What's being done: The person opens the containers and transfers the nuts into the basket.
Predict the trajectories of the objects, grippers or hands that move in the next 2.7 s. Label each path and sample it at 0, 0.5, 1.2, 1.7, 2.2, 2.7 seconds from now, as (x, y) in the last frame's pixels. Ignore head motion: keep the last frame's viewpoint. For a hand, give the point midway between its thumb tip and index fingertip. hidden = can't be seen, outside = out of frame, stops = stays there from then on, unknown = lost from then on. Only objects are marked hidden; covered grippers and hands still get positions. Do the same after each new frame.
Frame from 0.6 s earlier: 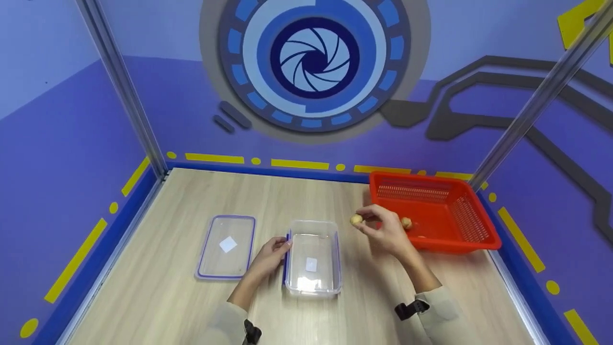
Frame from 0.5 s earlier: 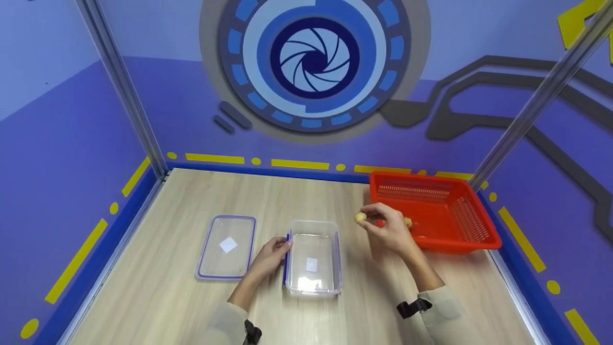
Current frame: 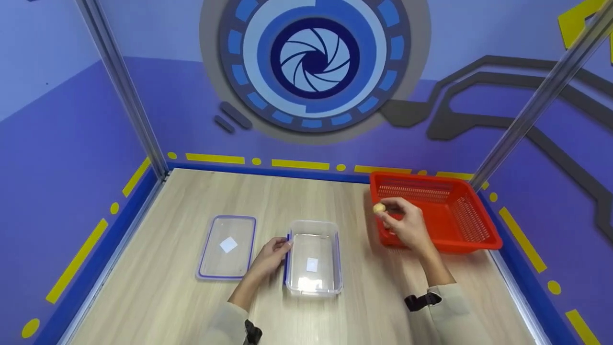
light brown walnut: (379, 208) (395, 207) (396, 218) (387, 221) stops
right hand: (382, 212) (399, 210) (398, 220) stops

